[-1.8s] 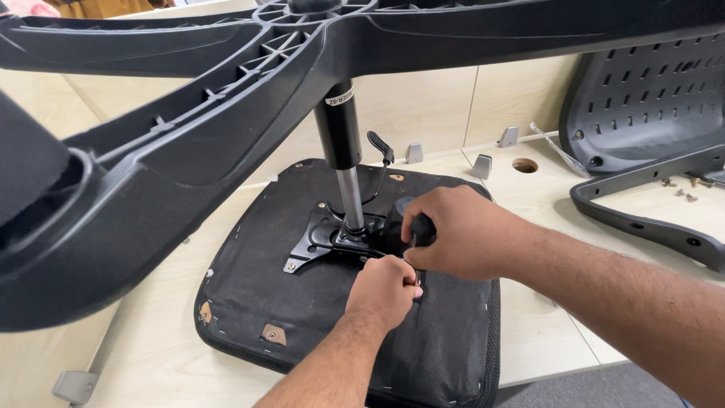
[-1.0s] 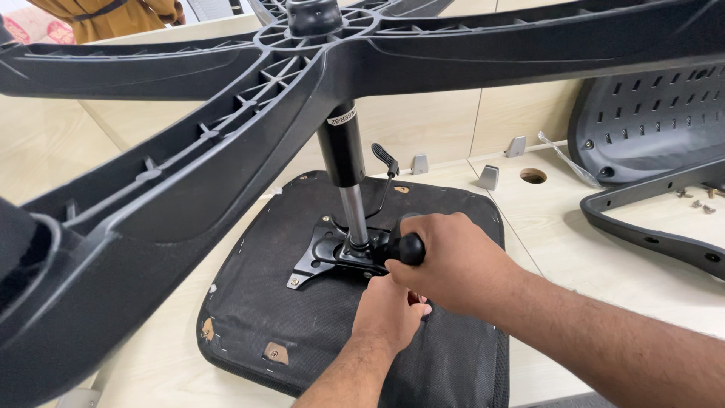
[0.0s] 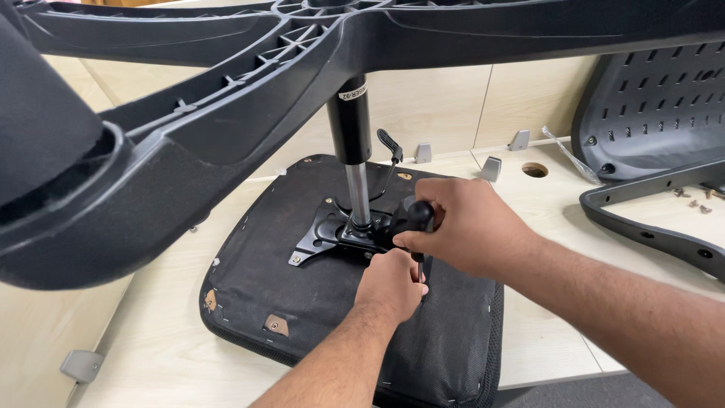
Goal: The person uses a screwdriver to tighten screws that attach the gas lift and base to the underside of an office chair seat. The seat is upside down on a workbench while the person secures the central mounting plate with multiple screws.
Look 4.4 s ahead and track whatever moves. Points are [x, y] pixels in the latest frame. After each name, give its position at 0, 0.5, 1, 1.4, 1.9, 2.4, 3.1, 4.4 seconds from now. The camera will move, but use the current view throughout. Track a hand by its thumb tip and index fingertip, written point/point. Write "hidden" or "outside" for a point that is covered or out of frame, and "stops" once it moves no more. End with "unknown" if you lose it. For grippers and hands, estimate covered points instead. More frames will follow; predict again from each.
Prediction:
right hand: [398, 246]/[434, 232] [416, 254]/[403, 232] [407, 237]/[425, 223] [402, 234]/[431, 225] [427, 244]/[415, 226] [408, 245]/[423, 225] [421, 239]/[406, 221] [412, 244]/[435, 224]

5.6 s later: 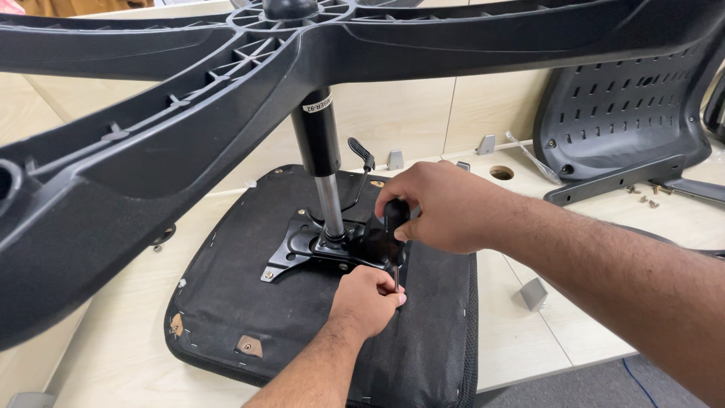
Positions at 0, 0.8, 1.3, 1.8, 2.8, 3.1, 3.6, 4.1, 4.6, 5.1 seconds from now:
black-handled screwdriver: [395, 229] [392, 232] [400, 224] [398, 222] [400, 237] [393, 250] [401, 253] [404, 248] [406, 249] [409, 261]
left hand: [402, 298]/[399, 296] [400, 302]/[396, 301] [401, 302]/[398, 299] [403, 296]/[398, 298] [401, 297]/[400, 293] [408, 298]/[400, 292] [414, 276]/[401, 285] [416, 283]/[407, 288] [397, 294]/[398, 297] [394, 275]/[412, 255]
right hand: [391, 240]/[380, 219] [383, 250]/[392, 224] [389, 243]/[392, 228] [382, 240]/[413, 232] [386, 232]/[410, 221] [377, 241]/[402, 230] [384, 247]/[403, 233] [399, 242]/[406, 227] [398, 243]/[424, 233] [391, 244]/[441, 238]

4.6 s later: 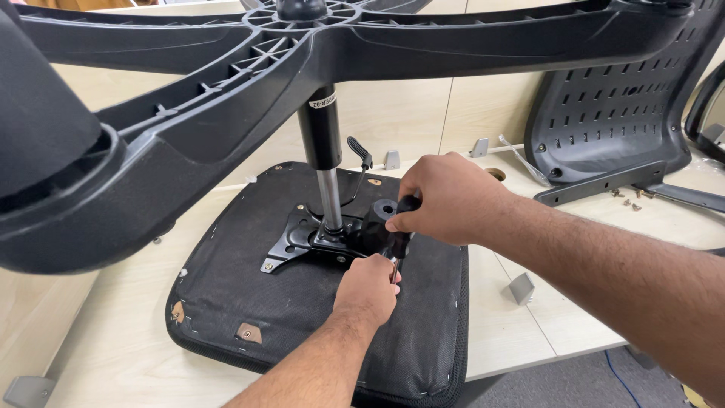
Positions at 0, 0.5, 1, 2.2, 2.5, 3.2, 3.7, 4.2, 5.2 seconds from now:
black-handled screwdriver: [400, 239] [402, 249] [404, 235] [395, 224] [399, 232] [398, 233] [402, 232] [399, 232] [393, 230]
left hand: [391, 283]/[392, 286] [388, 264]/[405, 245] [417, 257]/[407, 233] [413, 250]/[399, 237] [409, 252]/[403, 238] [405, 256]/[394, 248] [414, 252]/[399, 245] [406, 249]/[397, 250] [411, 252]/[398, 241]
right hand: [393, 231]/[416, 222] [386, 232]/[432, 227] [384, 232]/[402, 202] [394, 228]/[400, 209] [393, 228]/[417, 215] [394, 234]/[397, 214] [376, 217]/[420, 215] [400, 235]/[396, 213] [387, 235]/[384, 208]

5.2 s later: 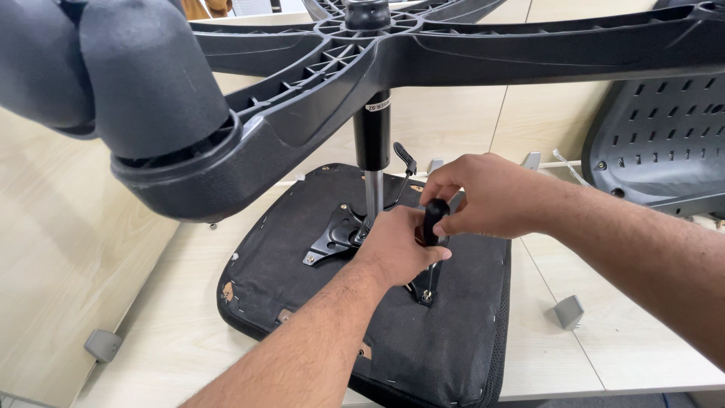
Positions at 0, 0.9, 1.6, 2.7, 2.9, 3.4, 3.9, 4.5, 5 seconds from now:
left hand: [448, 256]/[436, 244] [446, 263]/[430, 254] [448, 261]/[431, 251] [446, 263]/[423, 258] [446, 262]/[426, 256] [441, 263]/[426, 260] [443, 263]/[437, 258] stops
right hand: [426, 236]/[425, 210] [425, 245]/[431, 227] [428, 243]/[434, 223] [427, 243]/[421, 222] [428, 242]/[423, 217] [412, 236]/[454, 226] [427, 237]/[439, 219] [429, 242]/[424, 217] [437, 238]/[434, 219]

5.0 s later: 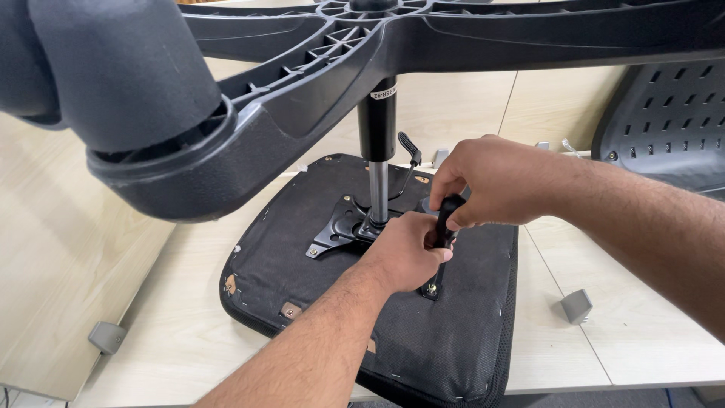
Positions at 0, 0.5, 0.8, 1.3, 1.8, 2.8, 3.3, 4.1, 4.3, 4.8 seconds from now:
right hand: [447, 233]/[444, 213] [445, 232]/[443, 212] [447, 231]/[443, 211] [448, 231]/[444, 212] [451, 239]/[440, 218] [432, 223]/[447, 203] [431, 222]/[472, 218] [433, 221]/[483, 214] [441, 230]/[446, 201] [448, 226]/[441, 207]

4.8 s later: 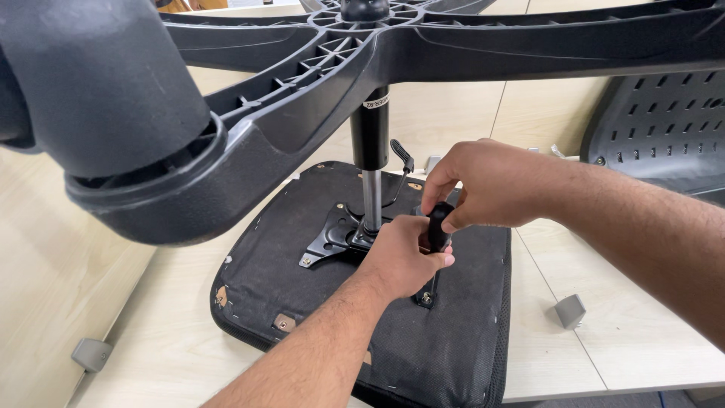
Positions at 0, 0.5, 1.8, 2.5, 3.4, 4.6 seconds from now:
right hand: [441, 234]/[434, 215] [438, 236]/[434, 215] [435, 244]/[431, 213] [427, 241]/[445, 212] [419, 251]/[425, 221] [428, 234]/[471, 231]

